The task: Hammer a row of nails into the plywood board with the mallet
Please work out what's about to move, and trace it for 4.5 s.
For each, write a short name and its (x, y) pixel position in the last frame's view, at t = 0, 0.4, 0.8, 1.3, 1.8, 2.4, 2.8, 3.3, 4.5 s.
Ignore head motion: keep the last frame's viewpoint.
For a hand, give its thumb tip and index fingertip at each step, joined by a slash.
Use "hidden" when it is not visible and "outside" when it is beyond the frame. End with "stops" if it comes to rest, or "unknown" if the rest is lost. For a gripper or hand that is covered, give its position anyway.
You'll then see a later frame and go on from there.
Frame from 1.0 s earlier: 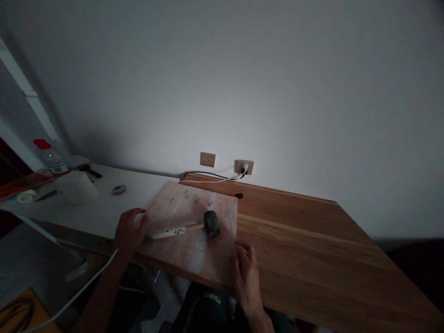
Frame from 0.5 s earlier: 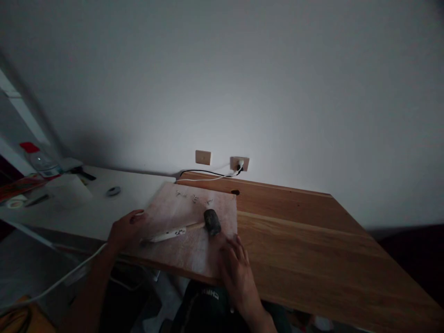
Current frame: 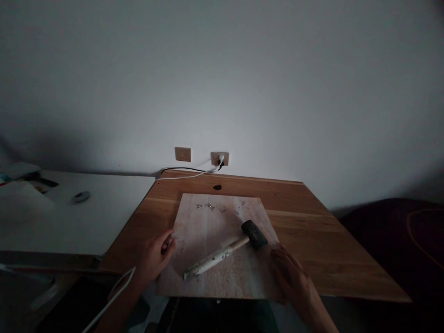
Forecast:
plywood board: (220, 240) (231, 245) stops
rubber mallet: (231, 249) (231, 249) (247, 255) (290, 277) (294, 268) (298, 259) (298, 246) (295, 244) (290, 221)
left hand: (173, 240)/(174, 233) (221, 227)/(219, 209) (246, 226)/(247, 209) (254, 223)/(259, 217) (242, 228)/(250, 221) (244, 220)/(243, 226) (253, 208)/(257, 208) (254, 208)/(258, 209) (255, 209)/(260, 199)
right hand: (275, 263)/(269, 253) (252, 273)/(247, 254) (239, 250)/(238, 260) (293, 285)/(283, 273) unknown

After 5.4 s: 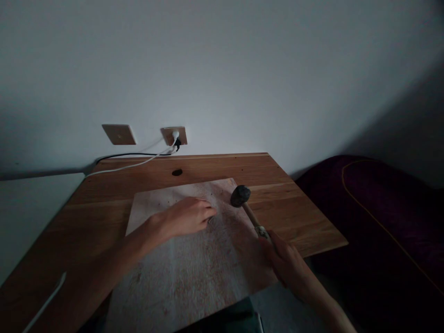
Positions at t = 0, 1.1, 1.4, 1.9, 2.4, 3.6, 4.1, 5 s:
rubber mallet: (256, 224) (257, 223) (256, 224) (242, 211) (233, 209) (254, 231) (254, 231) (239, 216)
right hand: (261, 236)/(257, 243) (262, 237)/(256, 241) (262, 238)/(257, 245) (245, 226)/(242, 233) (237, 221)/(235, 228) (259, 246)/(252, 248) (258, 246)/(251, 248) (243, 231)/(238, 237)

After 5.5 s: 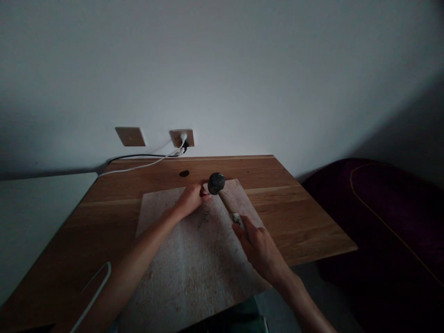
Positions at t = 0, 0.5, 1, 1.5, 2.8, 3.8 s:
rubber mallet: (232, 212) (242, 219) (257, 239) (257, 238) (220, 213) (253, 234)
small metal nail: (209, 193) (208, 194) (185, 204) (204, 192) (198, 197) (198, 197)
left hand: (208, 197)/(211, 186) (201, 197)/(207, 189) (176, 208)/(183, 213) (196, 196)/(207, 195) (199, 198)/(201, 190) (204, 216)/(204, 222)
right hand: (235, 224)/(232, 227) (246, 230)/(241, 232) (265, 261)/(259, 245) (263, 257)/(257, 248) (223, 225)/(222, 229) (259, 253)/(253, 245)

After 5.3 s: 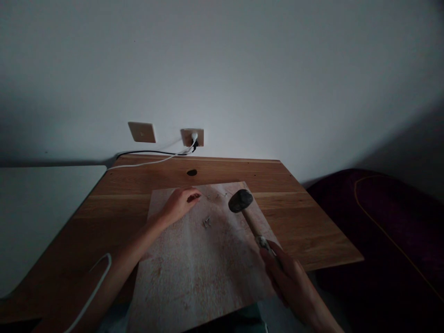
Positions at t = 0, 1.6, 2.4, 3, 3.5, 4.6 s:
rubber mallet: (257, 233) (260, 243) (254, 242) (209, 215) hidden (247, 238)
right hand: (260, 247)/(254, 245) (264, 260)/(256, 251) (259, 256)/(252, 252) (212, 228)/(211, 227) unknown

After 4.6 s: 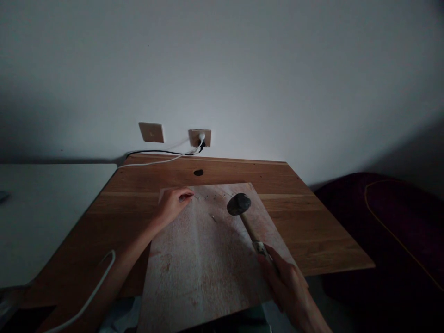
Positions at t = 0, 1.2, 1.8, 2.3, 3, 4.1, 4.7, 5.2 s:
rubber mallet: (254, 239) (213, 214) (262, 237) (245, 237) (246, 235) (204, 220) (240, 240) (316, 233)
small metal nail: (213, 218) hidden hidden (180, 192) (181, 197) stops
left hand: (190, 197)/(194, 196) (188, 200)/(190, 192) (214, 239)/(218, 242) (179, 196)/(184, 194) (181, 199)/(181, 195) (180, 201)/(181, 197) (184, 203)/(185, 191) (172, 230)/(171, 213)
right hand: (259, 253)/(254, 249) (213, 229)/(211, 227) (264, 252)/(258, 246) (248, 253)/(244, 246) (244, 251)/(241, 244) (198, 235)/(197, 236) (233, 254)/(223, 258) (231, 272)/(221, 270)

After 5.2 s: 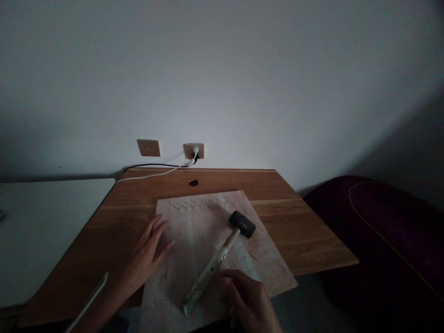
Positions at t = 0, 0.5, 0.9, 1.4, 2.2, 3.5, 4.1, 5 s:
plywood board: (208, 252) (233, 246) (279, 235) (289, 233) (228, 253) (218, 255) stops
left hand: (169, 239)/(168, 222) (192, 245)/(194, 236) (243, 229)/(247, 227) (274, 252)/(274, 236) (203, 278)/(211, 257) (198, 210)/(198, 213) (202, 211)/(207, 213) (218, 206)/(213, 208)
right hand: (224, 273)/(216, 274) (287, 262)/(283, 245) (336, 252)/(329, 241) (327, 247)/(320, 240) (297, 273)/(288, 262) (236, 208)/(235, 213) (227, 210)/(229, 209) (226, 208)/(223, 210)

